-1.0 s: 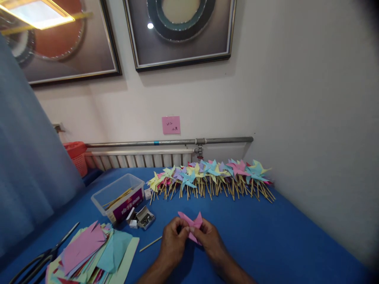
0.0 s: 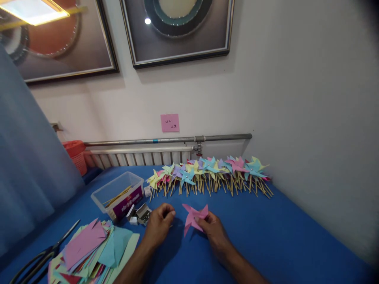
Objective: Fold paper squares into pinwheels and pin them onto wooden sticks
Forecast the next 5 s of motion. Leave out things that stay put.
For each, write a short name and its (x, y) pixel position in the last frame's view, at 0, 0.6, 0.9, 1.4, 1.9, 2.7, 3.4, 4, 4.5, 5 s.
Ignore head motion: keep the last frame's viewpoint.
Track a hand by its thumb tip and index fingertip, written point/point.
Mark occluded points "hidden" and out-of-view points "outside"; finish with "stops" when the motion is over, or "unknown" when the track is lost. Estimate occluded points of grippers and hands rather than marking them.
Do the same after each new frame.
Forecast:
thin wooden stick: (162, 231) (174, 222) (180, 218) hidden hidden hidden hidden hidden hidden hidden
left hand: (174, 213)/(174, 217) (169, 224)/(169, 229) (179, 219)/(180, 225) (183, 223)/(182, 228) stops

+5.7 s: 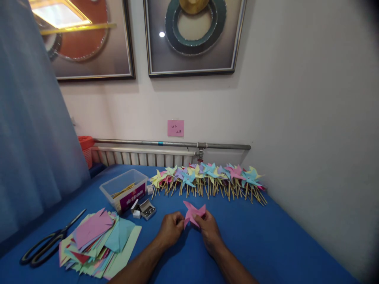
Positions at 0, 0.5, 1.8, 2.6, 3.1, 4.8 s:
pink paper pinwheel: (194, 213) (193, 213) hidden (196, 210) (196, 210) (196, 204)

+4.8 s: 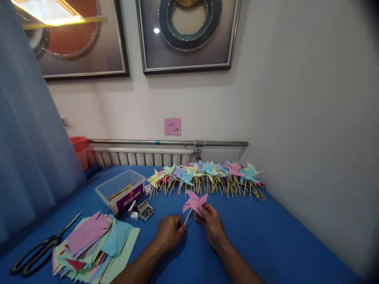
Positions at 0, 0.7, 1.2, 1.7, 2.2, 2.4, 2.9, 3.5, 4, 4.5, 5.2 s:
left hand: (183, 226)/(183, 229) (181, 224)/(182, 226) (181, 224)/(182, 226) (181, 223)/(181, 226) (183, 224)/(184, 228) (185, 224)/(186, 231) (186, 227)/(187, 231) (188, 228)/(188, 233) (189, 227)/(187, 236) (189, 224)/(186, 232) (188, 222)/(184, 229)

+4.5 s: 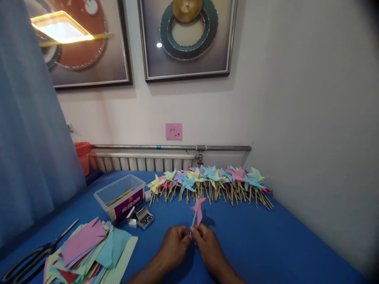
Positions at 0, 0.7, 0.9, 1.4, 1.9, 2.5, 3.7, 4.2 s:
pink paper pinwheel: (198, 208) (195, 202) stops

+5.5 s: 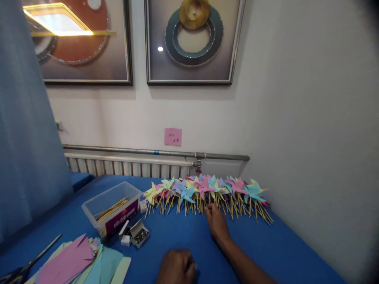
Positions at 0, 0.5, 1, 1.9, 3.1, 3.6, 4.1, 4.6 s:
left hand: (193, 264)/(193, 270) (180, 244)/(182, 254) (187, 245)/(186, 258) (195, 250)/(202, 261) (194, 249)/(197, 265) stops
right hand: (206, 206)/(204, 210) (185, 250)/(186, 266) (186, 250)/(187, 264) (189, 252)/(186, 268) (187, 250)/(183, 265) stops

